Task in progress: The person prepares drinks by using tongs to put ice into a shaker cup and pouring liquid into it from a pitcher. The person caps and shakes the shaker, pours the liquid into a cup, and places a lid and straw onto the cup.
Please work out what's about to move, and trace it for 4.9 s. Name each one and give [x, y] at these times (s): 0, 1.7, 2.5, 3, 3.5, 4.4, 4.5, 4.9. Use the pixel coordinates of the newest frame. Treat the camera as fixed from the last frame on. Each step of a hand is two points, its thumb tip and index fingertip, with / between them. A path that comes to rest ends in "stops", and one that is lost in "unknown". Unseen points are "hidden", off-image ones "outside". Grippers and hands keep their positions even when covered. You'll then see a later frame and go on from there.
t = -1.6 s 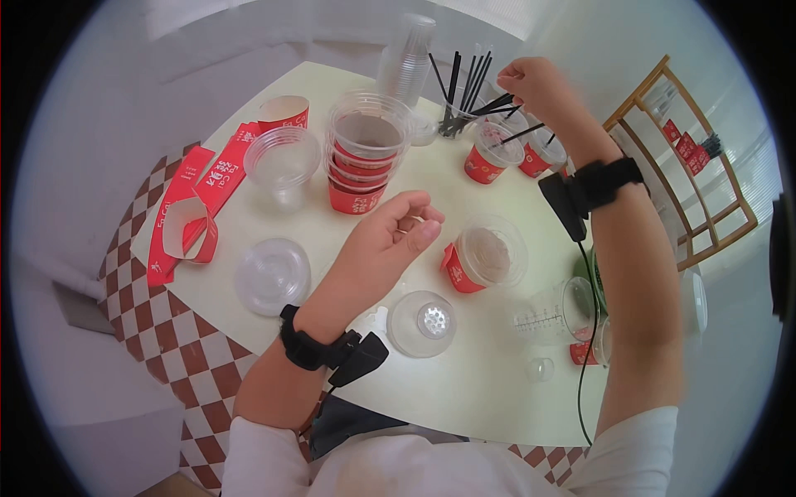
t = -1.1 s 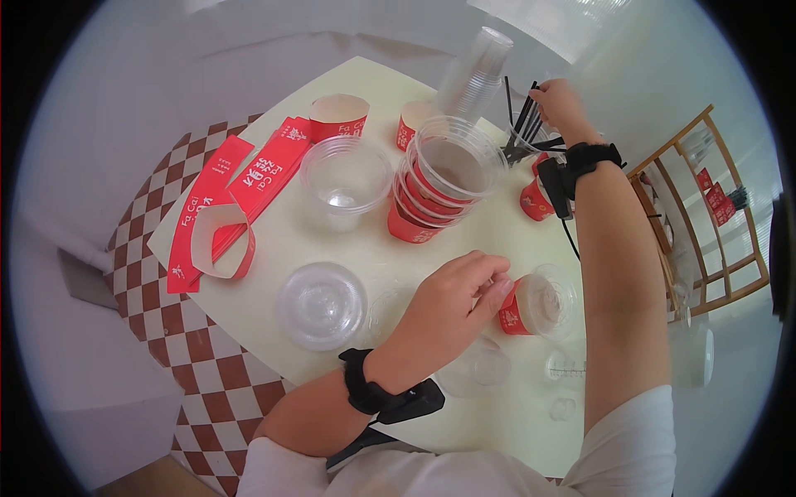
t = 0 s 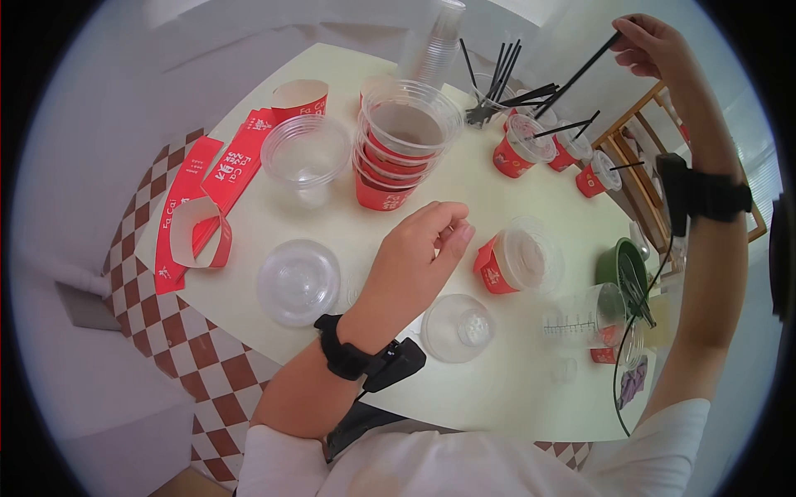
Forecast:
black drinking straw: [577, 77] hidden [605, 172] stops
lidded drink cup with red sleeve: [512, 260] hidden [578, 191] stops
metal tongs: [636, 296] [636, 296] [636, 296] [636, 296] [643, 283] [653, 345] [657, 345] [649, 320]

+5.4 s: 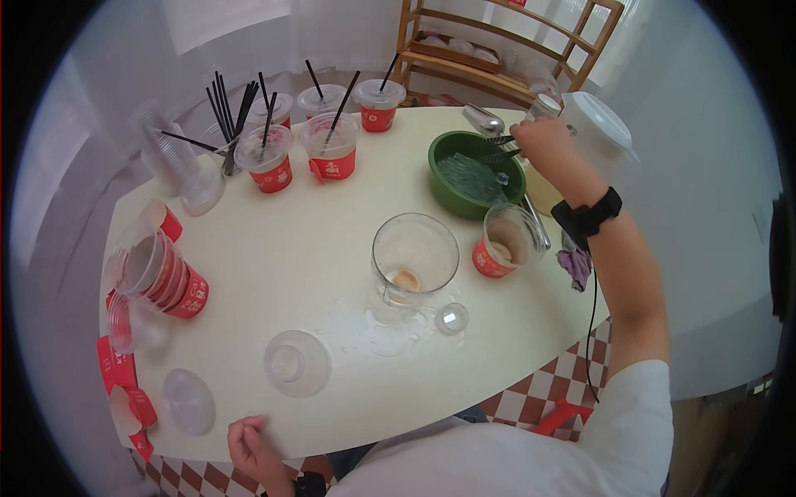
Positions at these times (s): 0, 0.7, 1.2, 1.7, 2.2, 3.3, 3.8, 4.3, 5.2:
metal tongs: [507, 145] [489, 154] [504, 143] [472, 170] [450, 234] [485, 158] [483, 158] [483, 144] [492, 159]
ice cube: hidden hidden [468, 138] [433, 175] [387, 271] [387, 271] [387, 271] [387, 271] hidden
ice cube: hidden hidden hidden hidden hidden hidden hidden [470, 148] [415, 281]
right hand: [526, 148]/[523, 139] [507, 159]/[504, 146] [540, 159]/[532, 133] [515, 183]/[500, 150] [504, 224]/[483, 187] [499, 135]/[498, 137] [496, 139]/[496, 140] [511, 141]/[510, 140] [518, 170]/[514, 147]

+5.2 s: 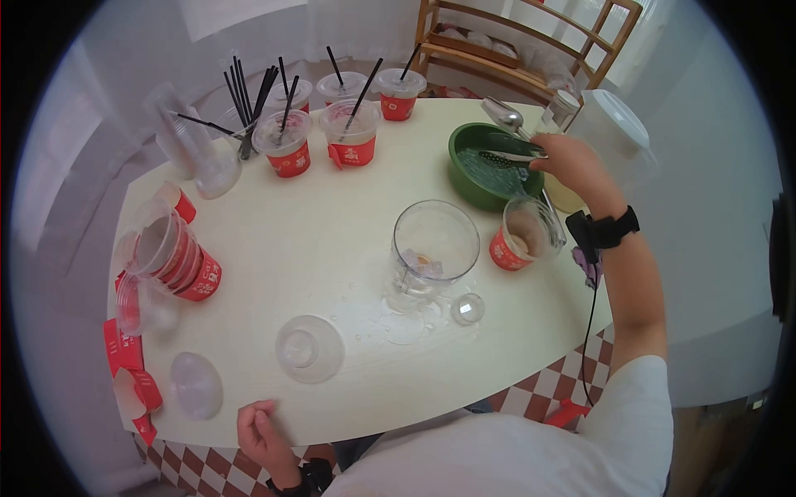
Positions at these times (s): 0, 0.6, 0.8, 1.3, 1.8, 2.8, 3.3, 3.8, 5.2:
metal tongs: [512, 152] [500, 155] [525, 167] stops
plastic pitcher with white lid: [606, 145] [606, 145] [606, 145] [598, 152] [639, 171] [567, 220] [571, 233] [644, 235] [613, 168]
right hand: [538, 163]/[534, 141] [518, 162]/[517, 139] [588, 126]/[595, 102] [641, 161]/[634, 171] [699, 163]/[688, 178] [635, 158]/[639, 156] [674, 177]/[664, 202] [729, 228]/[703, 198] [655, 222]/[658, 215]

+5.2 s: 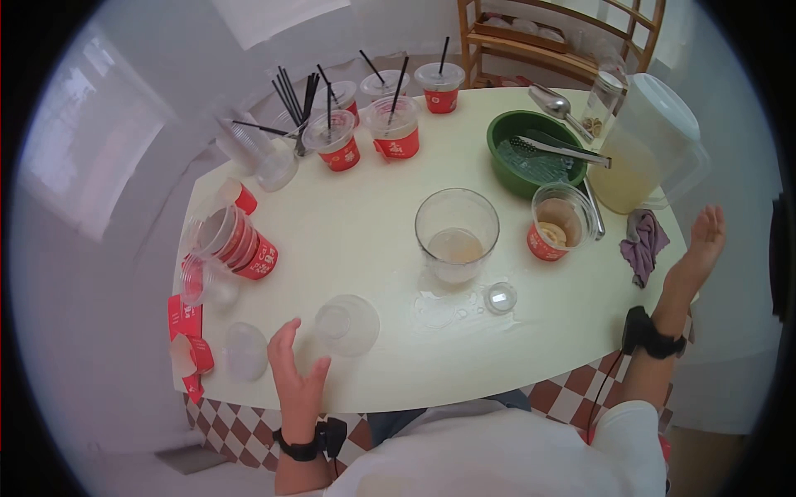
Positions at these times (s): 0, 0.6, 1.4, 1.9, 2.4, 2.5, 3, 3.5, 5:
clear graduated shaker cup: [456, 235] [456, 235] [461, 244] [473, 229] [481, 226] [470, 239] [459, 243] [474, 241] [516, 251]
clear domed shaker strainer lid: [345, 326] [370, 259] [459, 210] [493, 203] [511, 200] [498, 213] [494, 228] [518, 231] [602, 303]
small clear shaker cap: [500, 298] [497, 299] [458, 186] [510, 177] [546, 169] [523, 187] [532, 205] [555, 214] [674, 335]
left hand: [328, 357]/[299, 326] [382, 282]/[351, 231] [480, 232]/[446, 183] [426, 248]/[440, 248] [436, 237]/[445, 226] [431, 255]/[442, 250] [411, 261]/[417, 259] [421, 262]/[433, 271] [410, 294]/[428, 289]
right hand: [701, 213]/[706, 206] [505, 325]/[494, 286] [481, 205]/[453, 153] [513, 197]/[499, 153] [538, 209]/[563, 157] [522, 219]/[540, 169] [521, 250]/[553, 191] [540, 255]/[566, 203] [612, 329]/[658, 257]

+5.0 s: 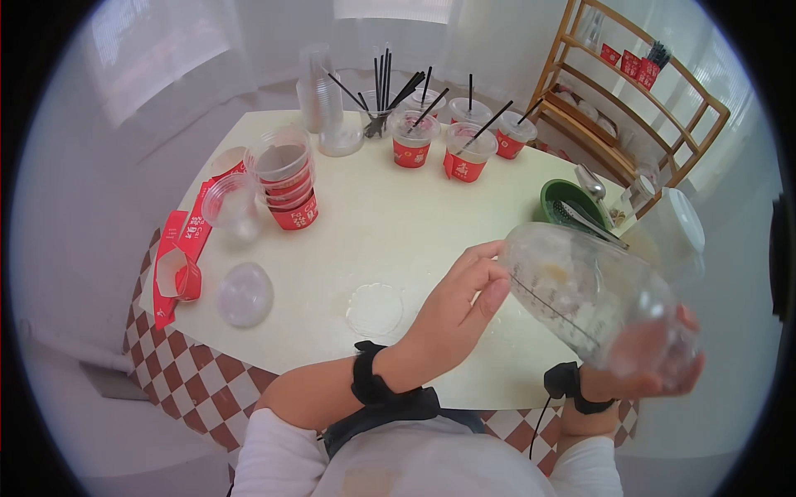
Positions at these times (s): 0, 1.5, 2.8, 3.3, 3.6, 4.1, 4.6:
clear graduated shaker cup: [560, 283] [481, 266] stops
clear domed shaker strainer lid: [632, 321] [506, 240] [371, 310] stops
small clear shaker cap: [673, 349] [591, 249] [519, 329] stops
clear plastic cup: [231, 205] [231, 205] [231, 205] [234, 189] [236, 178] [267, 124] [390, 231]
left hand: [499, 281]/[504, 285] [523, 266]/[501, 199] [354, 313]/[329, 264] [245, 186]/[241, 165] [264, 171]/[262, 164] [246, 149]/[242, 146] [362, 245]/[364, 230]
right hand: [639, 336]/[671, 297] [564, 267]/[603, 224] [548, 348]/[563, 320] [560, 351]/[573, 327] [559, 354]/[572, 331] stops

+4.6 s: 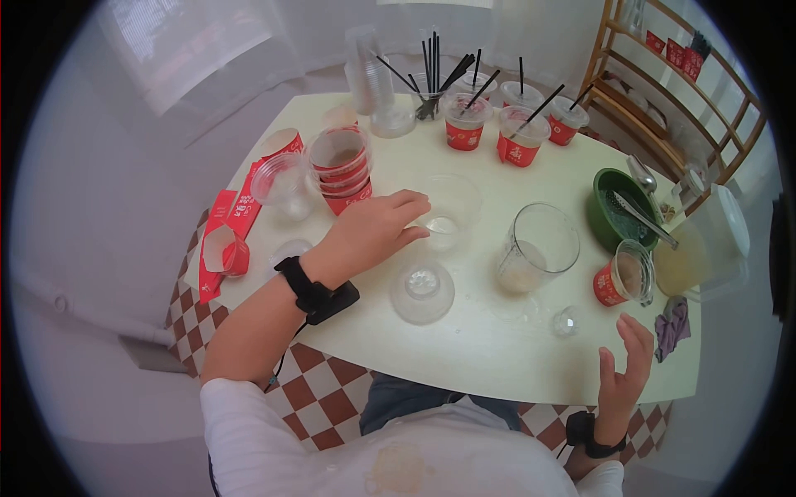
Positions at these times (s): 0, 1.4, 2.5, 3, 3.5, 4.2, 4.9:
clear graduated shaker cup: [536, 248] [536, 248] [536, 248] [536, 248] [540, 238] [521, 196] [507, 187]
clear plastic cup: [444, 211] [428, 199] [440, 202] [462, 201] stops
red paper cup sleeve: hidden [297, 132] [459, 219] stops
left hand: [415, 224]/[418, 209] [263, 176]/[257, 176] [393, 263]/[401, 253] [440, 306]/[458, 254] [538, 275]/[512, 232] [522, 212]/[524, 206] [500, 202]/[516, 203]
right hand: [601, 351]/[620, 324] [413, 173]/[403, 134] [479, 220]/[476, 212] [588, 274]/[609, 197] [552, 276]/[563, 218] [523, 199]/[535, 151] [502, 189]/[506, 140]

